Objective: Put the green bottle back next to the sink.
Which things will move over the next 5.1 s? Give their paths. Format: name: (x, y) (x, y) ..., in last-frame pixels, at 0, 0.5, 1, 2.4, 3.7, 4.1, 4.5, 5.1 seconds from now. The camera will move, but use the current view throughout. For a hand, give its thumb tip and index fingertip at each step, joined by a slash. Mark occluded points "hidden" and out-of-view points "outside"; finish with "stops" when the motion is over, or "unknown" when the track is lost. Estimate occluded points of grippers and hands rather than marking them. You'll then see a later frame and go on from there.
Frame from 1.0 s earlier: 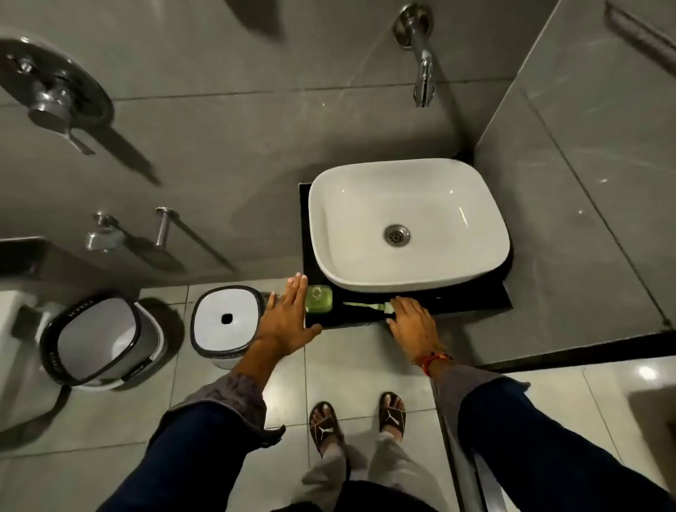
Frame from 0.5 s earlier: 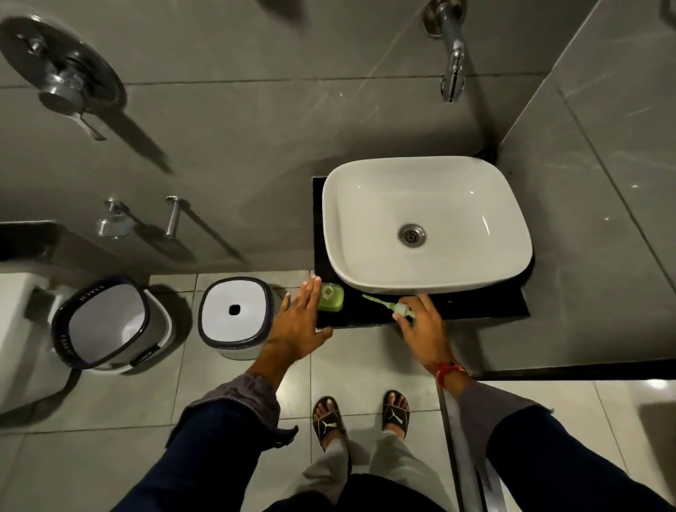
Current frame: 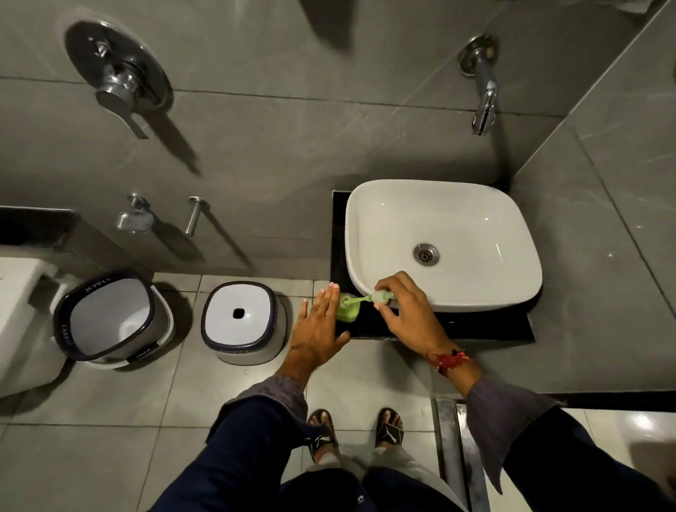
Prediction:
light green soap pump with dip tube: (376, 298) (346, 299) (345, 298) (345, 296) stops
right hand: (379, 303)/(377, 290) (344, 301)/(340, 288) (341, 304)/(345, 288) (341, 302)/(339, 277) (338, 296)/(352, 295) (338, 295)/(353, 295) (337, 290)/(354, 300) (340, 297)/(354, 292)

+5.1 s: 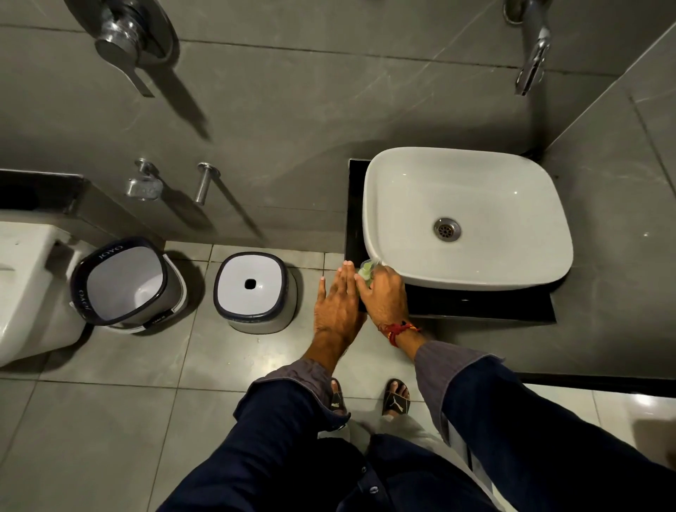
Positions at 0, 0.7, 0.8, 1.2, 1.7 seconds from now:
right hand: (358, 273)/(372, 267) (372, 277)/(383, 279) (367, 277)/(380, 281) (357, 284)/(376, 285) (372, 297)/(379, 277)

